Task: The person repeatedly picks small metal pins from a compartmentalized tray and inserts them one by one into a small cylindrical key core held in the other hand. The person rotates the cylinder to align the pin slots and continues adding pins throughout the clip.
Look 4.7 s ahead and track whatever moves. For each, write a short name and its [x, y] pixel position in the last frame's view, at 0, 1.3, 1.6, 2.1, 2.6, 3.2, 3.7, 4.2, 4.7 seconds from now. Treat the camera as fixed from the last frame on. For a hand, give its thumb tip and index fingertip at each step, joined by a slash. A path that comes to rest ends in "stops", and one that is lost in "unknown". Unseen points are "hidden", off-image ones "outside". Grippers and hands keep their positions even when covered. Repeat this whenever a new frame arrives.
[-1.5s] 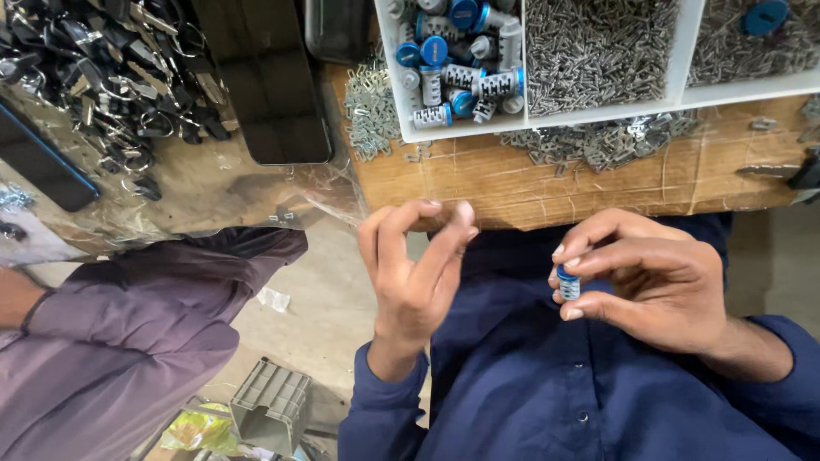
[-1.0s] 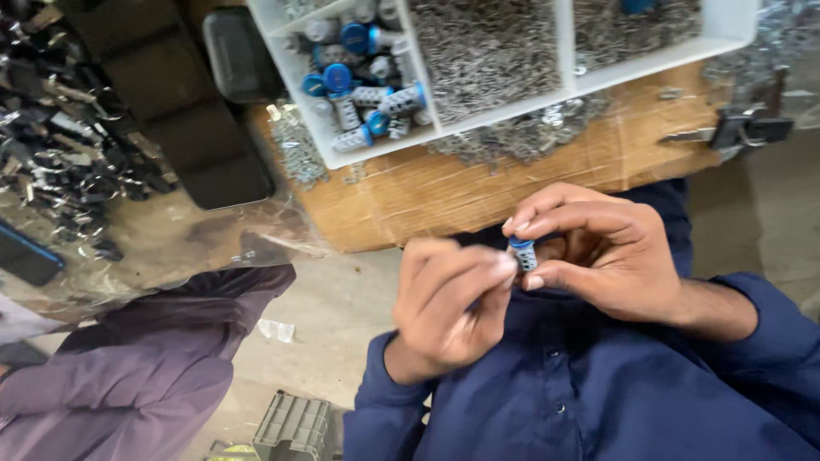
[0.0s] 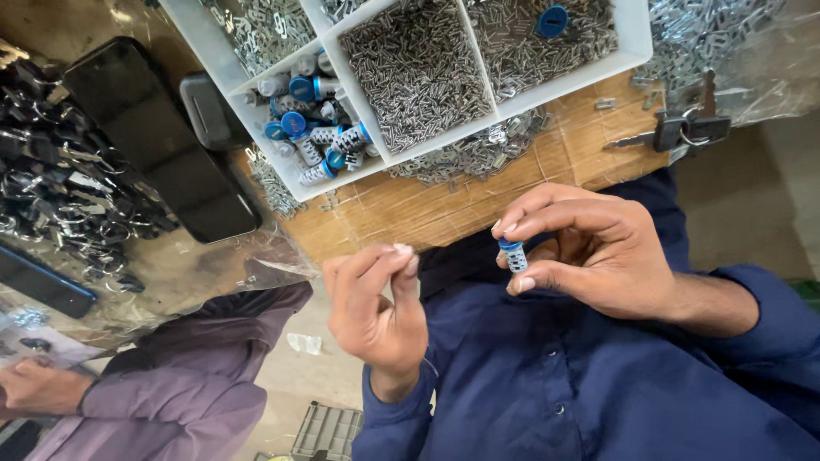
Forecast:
blue-capped lock cylinder: [514, 255] [523, 256] [531, 243] [594, 243] [573, 238] [523, 259] [532, 278] [528, 255] [548, 308]
left hand: [423, 249]/[410, 249] [403, 245]/[402, 243] [518, 259]/[514, 255] [559, 216]/[560, 179] [508, 240]/[519, 229] [499, 293]/[514, 280] [460, 242]/[448, 217] [485, 270]/[486, 263] [544, 304]/[532, 265]
right hand: [523, 275]/[510, 237] [535, 272]/[522, 235] [541, 262]/[534, 222] [591, 268]/[591, 226] [584, 261]/[581, 217] [535, 279]/[525, 246] [541, 287]/[528, 256] [542, 272]/[528, 237] [565, 326]/[544, 288]

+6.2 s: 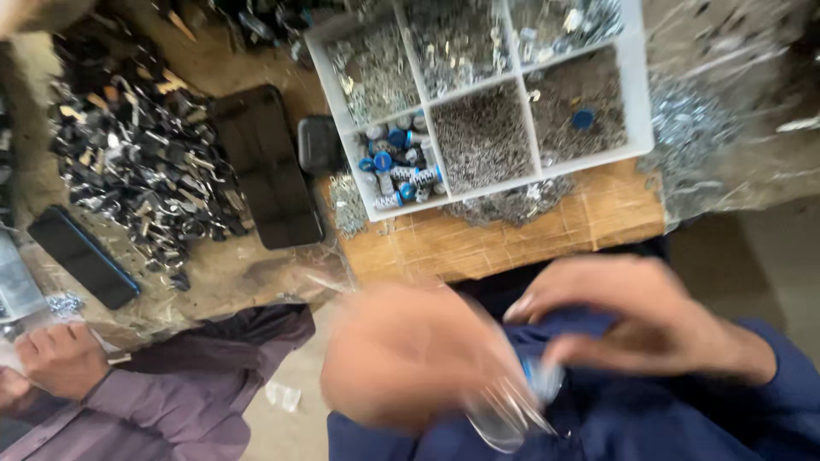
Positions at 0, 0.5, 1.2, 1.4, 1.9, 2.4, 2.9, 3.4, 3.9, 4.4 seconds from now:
blue-capped lock cylinder: hidden [412, 173] [486, 74] [483, 86] [480, 93] [478, 98] [479, 102] [480, 101] [478, 103] [483, 83]
left hand: [495, 386]/[493, 362] [430, 191]/[406, 183] [458, 128]/[452, 113] [460, 123]/[458, 112] [461, 109]/[454, 97] [462, 110]/[455, 99] [466, 112]/[456, 103] [467, 115]/[459, 104] [461, 109]/[454, 98] [470, 107]/[461, 98]
right hand: [567, 356]/[549, 303] [488, 176]/[463, 136] [506, 71]/[490, 43] [488, 110]/[483, 57] [487, 112]/[489, 66] [487, 111]/[490, 72] [486, 116]/[490, 85] [484, 117]/[488, 89] [490, 115]/[491, 81] [491, 98]/[497, 60]

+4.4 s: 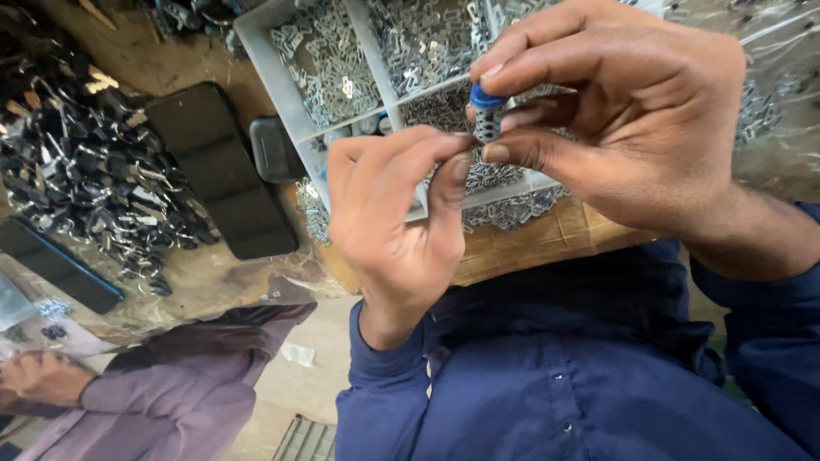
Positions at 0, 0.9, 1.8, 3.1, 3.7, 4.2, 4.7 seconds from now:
blue-capped lock cylinder: [487, 114] [481, 130] [484, 97] [479, 115] [475, 126] [479, 119] [490, 105]
left hand: [470, 145]/[459, 135] [451, 143]/[433, 135] [467, 133]/[454, 133] [455, 147]/[444, 136] [462, 146]/[443, 138] [457, 144]/[449, 137] [472, 149]/[457, 145]
right hand: [498, 130]/[505, 85] [492, 145]/[502, 109] [492, 117]/[495, 62] [494, 126]/[494, 87] [495, 133]/[488, 106] [491, 122]/[495, 89] [496, 111]/[505, 79]

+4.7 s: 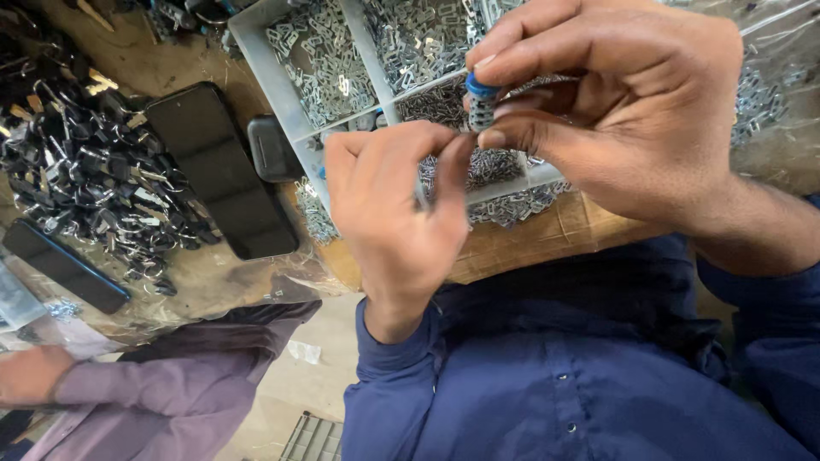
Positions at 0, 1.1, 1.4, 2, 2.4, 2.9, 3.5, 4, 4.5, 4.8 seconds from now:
blue-capped lock cylinder: [482, 102] [478, 113] [472, 139] [490, 95] [488, 121] [490, 130] [492, 138] [492, 140] [740, 232] [771, 323]
left hand: [465, 147]/[449, 143] [463, 140]/[451, 133] [460, 140]/[449, 137] [470, 138]/[455, 124] [465, 136]/[456, 144] [471, 137]/[458, 141] [479, 142]/[462, 153] [469, 160]/[451, 157] [636, 244]/[671, 224] outside
right hand: [488, 108]/[496, 75] [501, 116]/[498, 81] [484, 146]/[483, 119] [500, 108]/[503, 70] [508, 125]/[511, 99] [502, 130]/[515, 108] [508, 140]/[528, 118] [509, 136]/[519, 118] [737, 253]/[780, 219] [757, 342]/[792, 319]

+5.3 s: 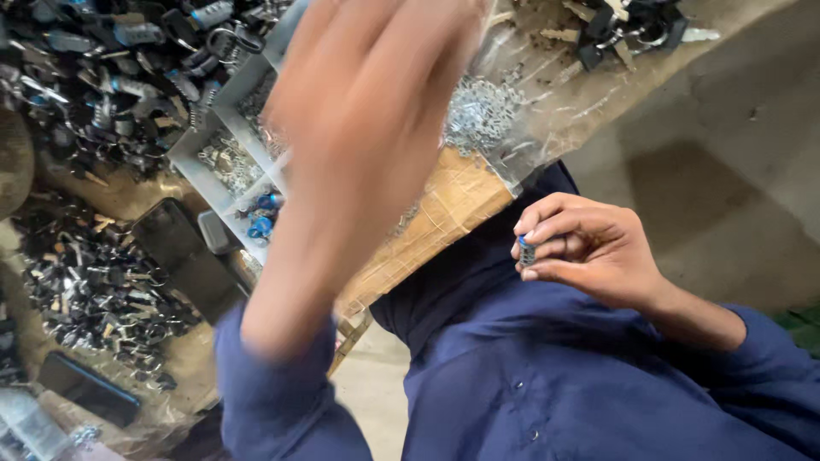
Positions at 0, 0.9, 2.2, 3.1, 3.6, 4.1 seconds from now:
blue-capped lock cylinder: [527, 252] [511, 163] [514, 155] [490, 222] [490, 259] [482, 270]
left hand: [453, 57]/[443, 56] [447, 207]/[440, 188] [452, 198]/[449, 173] [425, 226]/[425, 188] [453, 209]/[429, 171] [432, 253]/[425, 226]
right hand: [537, 269]/[535, 245] [509, 184]/[519, 144] [504, 173]/[518, 134] [494, 242]/[495, 201] [495, 276]/[495, 247] [486, 287]/[479, 257]

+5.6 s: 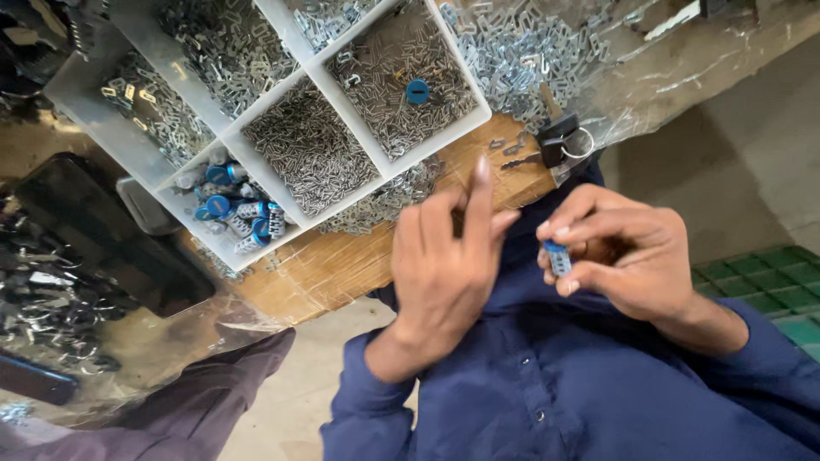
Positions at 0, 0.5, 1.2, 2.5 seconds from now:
blue-capped lock cylinder: [559, 259] [505, 262] [443, 308] [443, 295]
left hand: [499, 212]/[474, 171] [484, 285]/[480, 283] [332, 301]/[313, 304] [423, 329]/[426, 314]
right hand: [561, 277]/[557, 237] [516, 278]/[504, 244] [457, 318]/[434, 296] [458, 314]/[435, 285]

